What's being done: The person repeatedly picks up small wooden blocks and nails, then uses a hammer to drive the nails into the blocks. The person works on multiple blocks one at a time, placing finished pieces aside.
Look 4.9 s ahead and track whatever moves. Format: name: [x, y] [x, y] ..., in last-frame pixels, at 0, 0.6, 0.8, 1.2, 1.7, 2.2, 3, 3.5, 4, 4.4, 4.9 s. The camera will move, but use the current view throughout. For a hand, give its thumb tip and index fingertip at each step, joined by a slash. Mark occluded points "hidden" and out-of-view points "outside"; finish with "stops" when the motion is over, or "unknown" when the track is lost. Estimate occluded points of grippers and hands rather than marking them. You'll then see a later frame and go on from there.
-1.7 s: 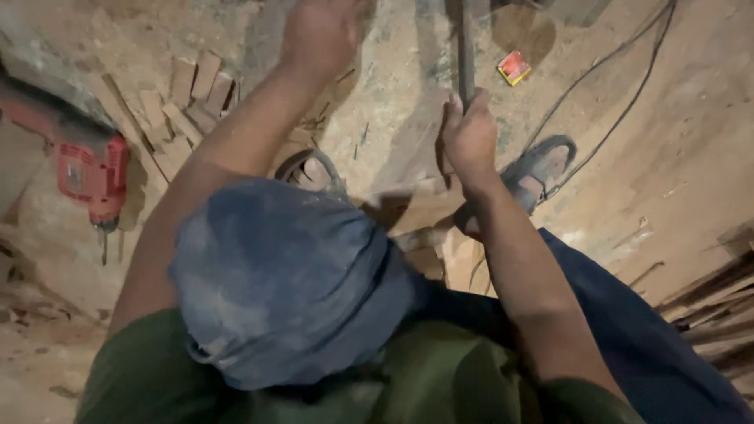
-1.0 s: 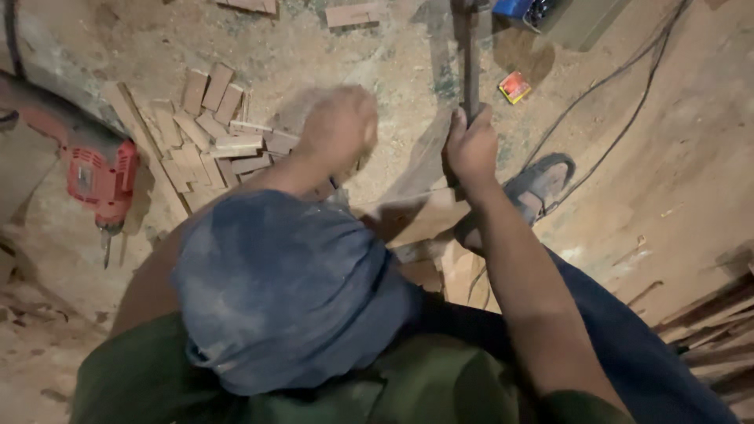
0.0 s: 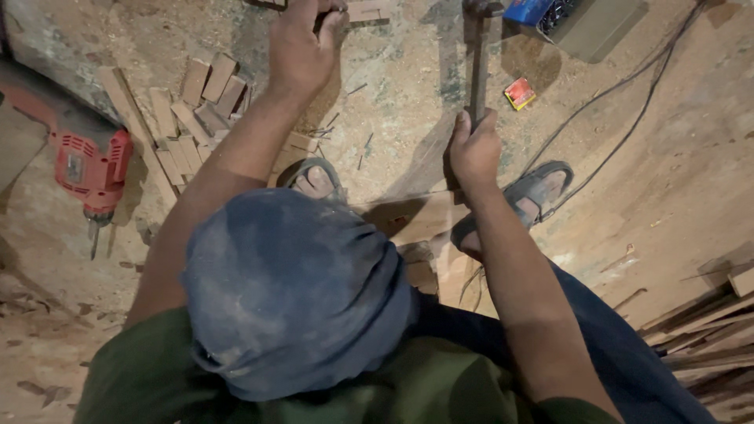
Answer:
claw hammer: [478, 68] [422, 90] [412, 84] [428, 80] [421, 103] [449, 76] stops
small wooden block: [365, 11] [359, 20] [360, 17] [362, 12] [366, 12] [346, 13] hidden hidden hidden hidden hidden
small wooden block: [219, 77] [219, 77] [219, 77] [219, 77] [219, 77] [219, 77] [219, 77] [219, 77] [219, 77] [219, 77] [359, 24]
left hand: [337, 16]/[333, 4] [345, 27]/outside [345, 32]/outside [345, 36]/outside [345, 30]/outside [311, 48]/[320, 8] [248, 92]/[222, 67] [349, 59]/[349, 28] [364, 156]/[360, 146] [359, 118]/[355, 105] [356, 36]/[368, 26]
right hand: [463, 115]/[477, 113] [428, 138]/[442, 126] [415, 137]/[432, 120] [422, 140]/[438, 125] [418, 141]/[427, 135] [442, 123]/[451, 115] [444, 124]/[457, 120] stops

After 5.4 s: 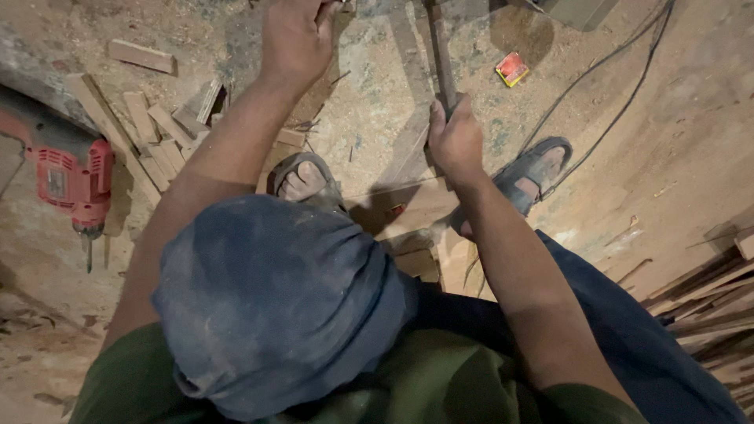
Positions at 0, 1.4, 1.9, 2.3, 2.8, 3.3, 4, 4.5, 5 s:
claw hammer: [441, 57] [403, 65] [410, 66] [449, 52] [448, 50] [449, 53] [450, 51] [420, 64] [382, 52]
left hand: [330, 8]/outside [347, 20]/outside [326, 16]/outside [313, 58]/[313, 48] [322, 111]/[320, 103] [304, 7]/[302, 0] unknown
right hand: [436, 105]/[451, 100] [412, 123]/[426, 114] [420, 122]/[432, 107] [441, 98]/[455, 95] [440, 98]/[453, 96] [441, 100]/[455, 98] [440, 99]/[453, 95] [421, 118]/[435, 106] [396, 112]/[411, 99]

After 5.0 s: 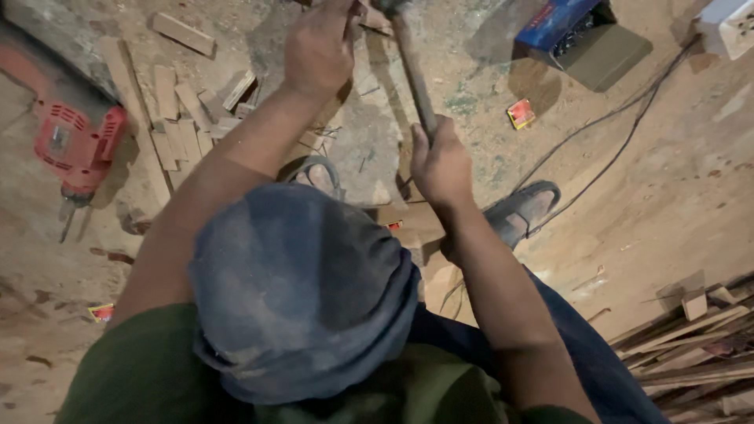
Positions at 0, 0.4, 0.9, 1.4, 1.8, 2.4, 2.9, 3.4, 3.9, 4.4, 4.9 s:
claw hammer: [413, 73] [404, 78] [436, 74] [463, 95] [459, 93] [462, 87] [459, 89] [462, 87] [463, 90] [445, 95] [420, 92]
small wooden block: [372, 19] [367, 14] [372, 16] outside hidden hidden hidden hidden hidden hidden hidden
small wooden block: [184, 34] [184, 34] [184, 34] [203, 35] [219, 36] [362, 42] [362, 42] [369, 40] [374, 36] [378, 33] [382, 30]
left hand: [350, 18]/outside [349, 26]/outside [352, 21]/outside [202, 17]/outside [239, 54]/[196, 4] [346, 147]/[344, 139] [348, 189]/[349, 180] [361, 35]/[368, 26] [364, 41]/[365, 30] [363, 44]/[374, 6] [369, 46]/[384, 7]
right hand: [417, 130]/[433, 120] [415, 135]/[431, 126] [429, 133]/[444, 128] [447, 135]/[458, 133] [448, 138]/[458, 137] [446, 136]/[457, 134] [445, 136]/[457, 134] [447, 132]/[458, 131] [448, 133]/[459, 132] [438, 145]/[452, 137] [425, 149]/[437, 143]

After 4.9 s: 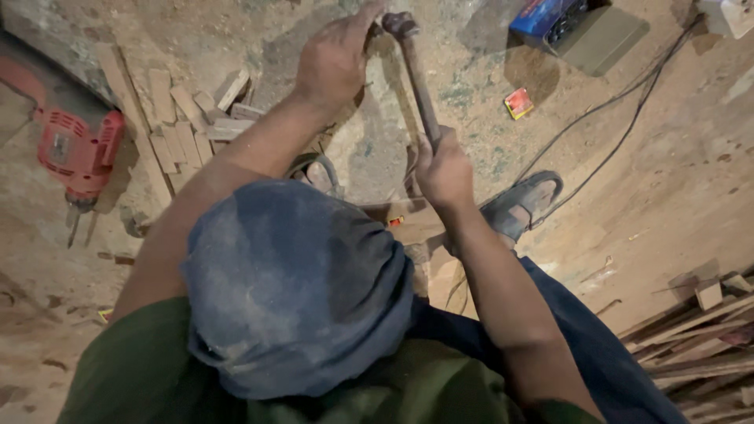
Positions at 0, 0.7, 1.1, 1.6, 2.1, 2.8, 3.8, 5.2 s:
claw hammer: [418, 85] [410, 93] [460, 84] [462, 82] [466, 86] [467, 82] [465, 84] [410, 83]
small wooden block: [377, 24] [359, 24] [348, 24] [348, 24] [354, 18] [360, 19] hidden hidden
left hand: [365, 41]/[378, 1] [368, 40]/[374, 4] [339, 95]/[336, 88] [331, 142]/[334, 134] [352, 32]/[342, 4] [331, 21]/[331, 18] [334, 25]/[326, 16] [345, 39]/[356, 12]
right hand: [425, 141]/[437, 135] [425, 146]/[438, 136] [450, 129]/[462, 127] [451, 128]/[463, 126] [454, 130]/[464, 127] [455, 128]/[465, 125] [453, 128]/[464, 125] [413, 135]/[430, 126]

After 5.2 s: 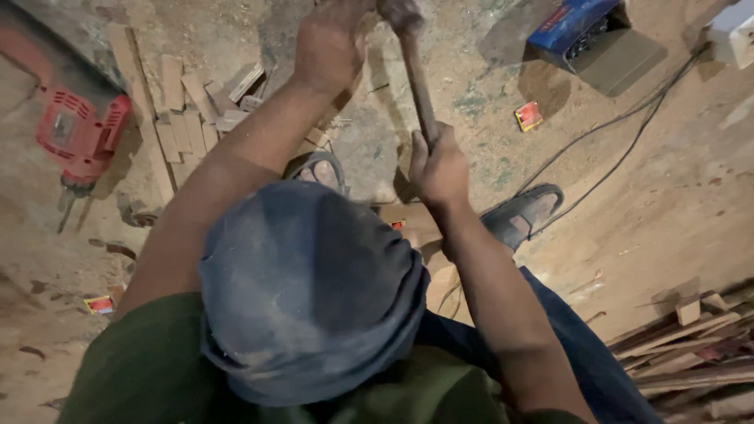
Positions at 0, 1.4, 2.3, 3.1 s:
claw hammer: [417, 78] [445, 97] [447, 106] [454, 99]
small wooden block: [245, 81] [244, 70] [351, 17] [351, 17]
left hand: [353, 24]/outside [238, 93]/[237, 63] [325, 128]/[322, 118] [319, 101]/[320, 83]
right hand: [416, 133]/[433, 125] [439, 140]/[449, 140] [438, 148]/[446, 147] [444, 142]/[453, 142]

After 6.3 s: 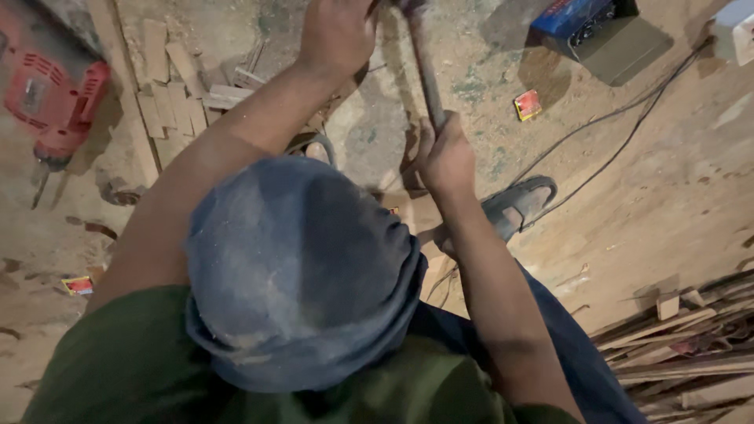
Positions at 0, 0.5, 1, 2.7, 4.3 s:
claw hammer: [426, 66] [484, 151] [489, 76] [468, 77] [441, 66]
small wooden block: hidden outside [389, 9] [402, 0] hidden
right hand: [426, 127]/[440, 123] [442, 159]/[449, 154] [456, 129]/[467, 126] [452, 127]/[466, 121] [436, 127]/[451, 126]

